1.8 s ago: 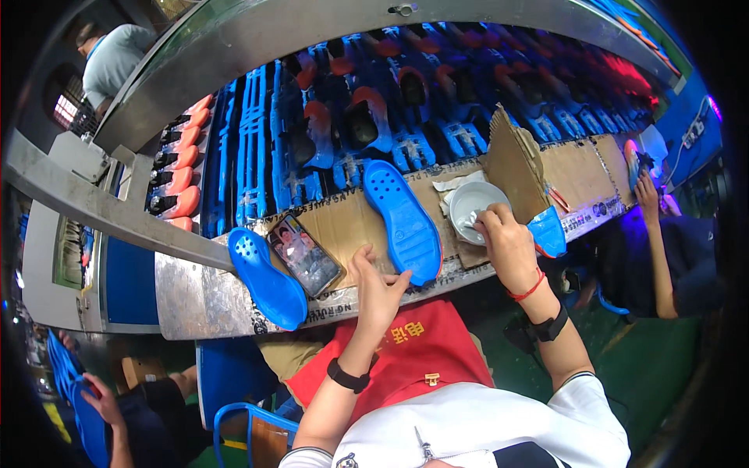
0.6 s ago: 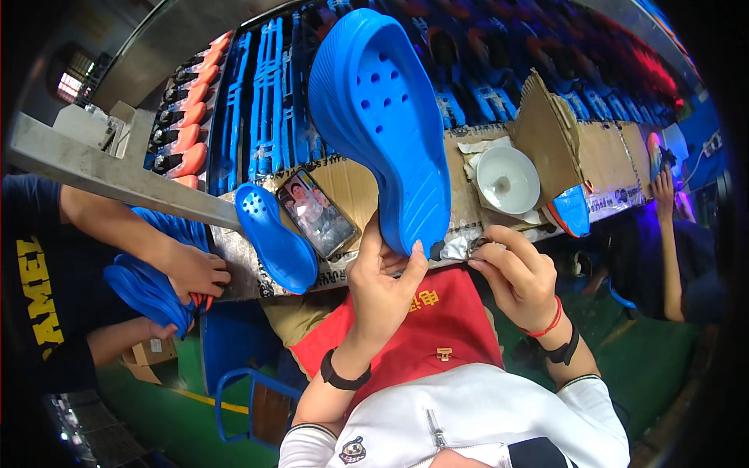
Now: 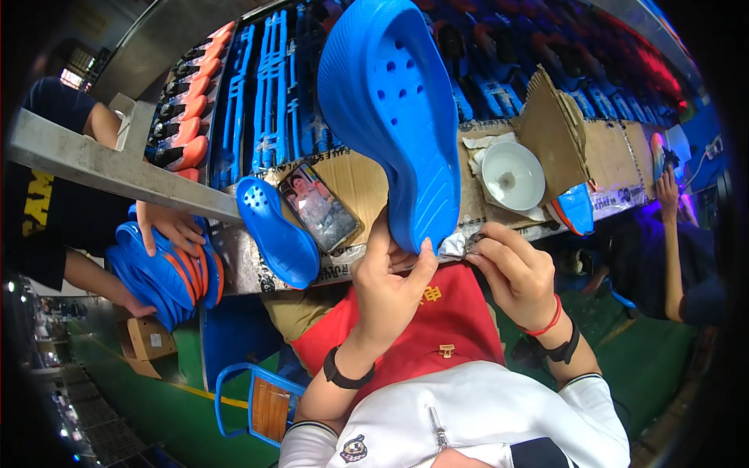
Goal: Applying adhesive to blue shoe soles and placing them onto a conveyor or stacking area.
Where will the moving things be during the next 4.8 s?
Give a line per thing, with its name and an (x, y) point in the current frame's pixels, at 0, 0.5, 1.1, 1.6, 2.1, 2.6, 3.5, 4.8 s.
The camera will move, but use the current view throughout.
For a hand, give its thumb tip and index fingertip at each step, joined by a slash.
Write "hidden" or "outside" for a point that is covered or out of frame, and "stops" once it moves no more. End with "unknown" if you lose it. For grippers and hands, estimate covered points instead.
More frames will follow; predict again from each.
white cloth swab on a metal clip: (458, 245) (467, 236) (516, 208) (522, 213) (483, 219) (469, 231) (468, 238) (509, 179)
blue shoe sole: (398, 126) (405, 129) (420, 47) hidden hidden hidden hidden hidden
stack of blue and orange soles: (184, 260) (184, 260) (184, 260) (184, 260) (184, 260) (177, 249) (186, 273) (448, 155)
blue shoe sole: hidden hidden hidden hidden (160, 263) (165, 253) (176, 285) (404, 179)
left hand: (428, 243)/(395, 200) (430, 243)/(404, 207) (452, 186)/(382, 115) unknown
right hand: (474, 257)/(481, 247) (481, 251)/(489, 241) (532, 226)/(540, 220) (537, 228)/(545, 223) (500, 230)/(506, 224) (487, 238)/(493, 232) (485, 247)/(490, 240) (519, 185)/(523, 181)

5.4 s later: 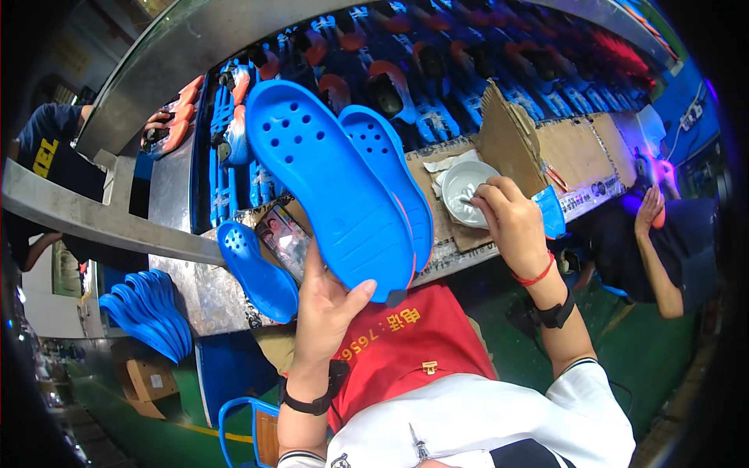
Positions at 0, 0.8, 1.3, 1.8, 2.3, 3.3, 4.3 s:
white cloth swab on a metal clip: (467, 195) (419, 269) (423, 261) (475, 233) (455, 248) (466, 197) (433, 257)
blue shoe sole: (258, 274) (258, 274) (258, 274) (258, 274) (258, 274) (293, 209) (357, 147)
blue shoe sole: (330, 193) (348, 157) (356, 155) (294, 53) outside hidden hidden
left hand: (375, 279)/(331, 219) (392, 267)/(351, 226) (394, 270)/(357, 230) (355, 192)/(292, 144) (310, 146)/(243, 83) (325, 286)/(302, 247) (397, 259)/(369, 234)
right hand: (480, 203)/(483, 197) (440, 279)/(443, 267) (444, 274)/(450, 262) (492, 250)/(501, 243) (472, 259)/(478, 252) (478, 202)/(483, 196) (452, 266)/(460, 256)

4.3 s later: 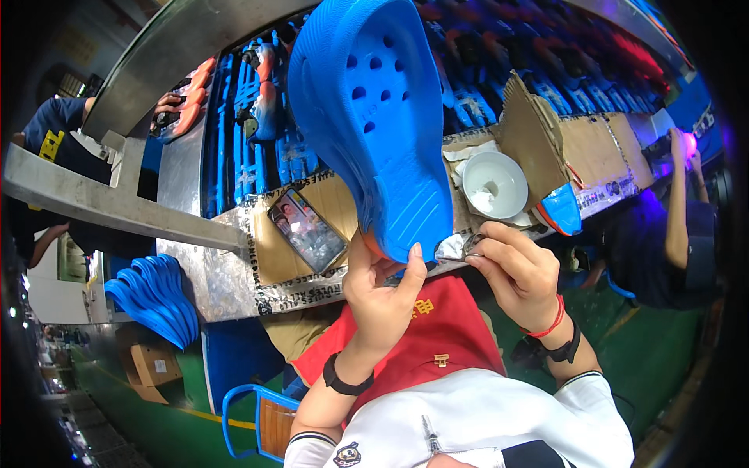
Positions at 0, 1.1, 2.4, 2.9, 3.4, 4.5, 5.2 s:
white cloth swab on a metal clip: (454, 247) (514, 225) (496, 187) (489, 189) (472, 240) (461, 246) (504, 227)
blue shoe sole: (380, 131) outside hidden hidden hidden hidden hidden
blue shoe sole: (405, 183) (405, 183) (408, 178) (372, 174) (384, 143) (410, 156) outside
left hand: (418, 248)/(390, 221) (361, 27)/outside (391, 209)/(379, 203) (389, 249)/(349, 187) (415, 246)/(377, 199) (422, 251)/(386, 211) outside
right hand: (473, 258)/(482, 247) (532, 240)/(539, 235) (507, 195)/(511, 188) (495, 198)/(499, 191) (494, 252)/(500, 244) (479, 256)/(484, 248) (524, 240)/(531, 235)

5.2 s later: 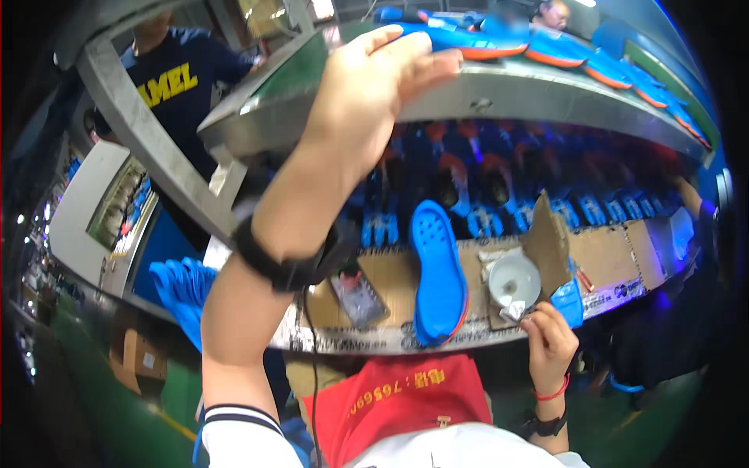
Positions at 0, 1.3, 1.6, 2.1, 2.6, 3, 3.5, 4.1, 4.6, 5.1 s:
white cloth swab on a metal clip: (514, 311) (479, 317) (474, 318) (478, 310) (483, 303) (501, 287) (500, 288) (490, 314) (473, 320) (499, 306)
stack of blue soles: (181, 292) (199, 305) (236, 328) (280, 288) (302, 285) stops
blue shoe sole: hidden (186, 307) (221, 338) (276, 292) (280, 293) (274, 292) (332, 276) (434, 229) (440, 230) (445, 231)
left hand: (408, 42)/(402, 31) (204, 343)/(214, 336) (244, 385)/(257, 369) (289, 336)/(304, 328) (290, 333)/(269, 326) (251, 321)/(251, 323) (346, 346)/(331, 298) (446, 312)/(421, 277) (446, 316)/(424, 285) (450, 315)/(426, 282)
right hand: (528, 323)/(533, 319) (493, 326)/(498, 321) (486, 326)/(491, 320) unknown

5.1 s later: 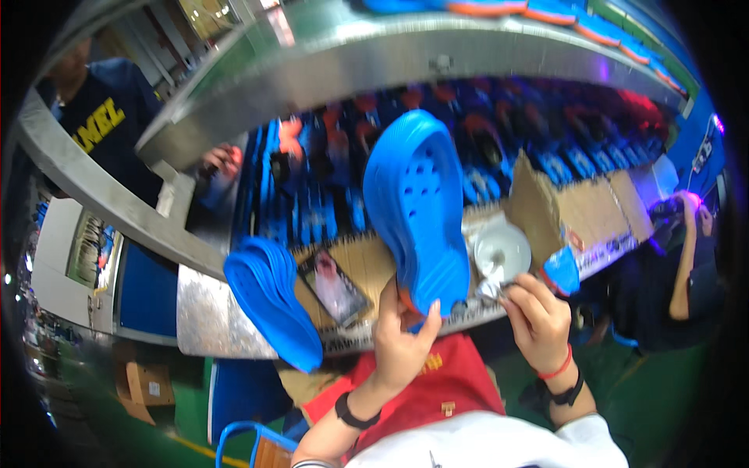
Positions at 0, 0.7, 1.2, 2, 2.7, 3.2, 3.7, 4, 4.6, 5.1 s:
white cloth swab on a metal clip: (491, 287) (506, 283) (477, 290) (462, 308) (429, 328) (435, 323) (482, 293) (488, 298) (494, 277) (491, 261)
blue shoe sole: (419, 213) outside hidden hidden hidden hidden hidden hidden hidden hidden
blue shoe sole: (268, 308) (268, 308) (268, 308) (331, 259) (371, 242) (377, 241) (356, 164) (302, 13) hidden hidden
blue shoe sole: (419, 253) (419, 253) (419, 253) (419, 253) (419, 253) (419, 253) (419, 253) (419, 253) (419, 253) (386, 254)
left hand: (439, 304)/(406, 272) (368, 182)/(369, 145) (278, 343)/(269, 343) (374, 326)/(342, 299) (398, 329)/(386, 323) (402, 335)/(387, 322) (385, 275)/(340, 241) (307, 40)/(330, 45) (419, 304)/(395, 282) (405, 319)/(400, 288)
right hand: (506, 299)/(512, 290) (525, 294)/(530, 290) (494, 298)/(500, 291) (478, 318)/(484, 308) (447, 335)/(451, 326) (454, 330)/(457, 322) (497, 308)/(504, 301) (504, 307)/(510, 302) (507, 286)/(513, 279) (500, 266)/(502, 259)

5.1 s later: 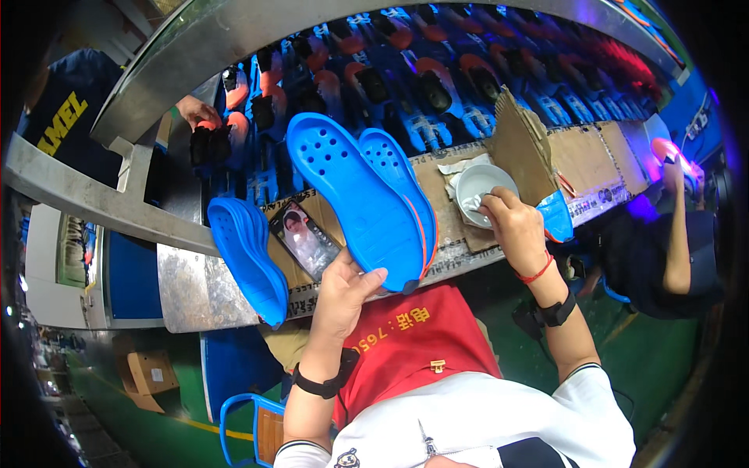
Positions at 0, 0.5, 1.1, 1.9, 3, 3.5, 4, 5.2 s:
white cloth swab on a metal clip: (474, 205) (488, 205) (433, 266) (452, 247) (470, 239) (457, 245) (462, 246) (426, 270)
blue shoe sole: (357, 201) (366, 177) (370, 164) (385, 168) hidden hidden hidden hidden
blue shoe sole: (243, 263) (243, 263) (243, 263) (243, 263) (243, 263) (238, 262) (324, 205) (372, 181)
left hand: (383, 271)/(375, 238) (397, 259)/(380, 226) (401, 265)/(381, 234) (406, 266)/(366, 232) (245, 275)/(221, 270) (218, 285)/(217, 288) (376, 281)/(352, 239) (398, 281)/(358, 244)
right hand: (484, 211)/(486, 203) (505, 211)/(508, 205) (452, 275)/(455, 265) (474, 260)/(478, 252) (487, 246)/(492, 239) (476, 250)/(481, 244) (481, 254)/(486, 247) (447, 279)/(449, 271)

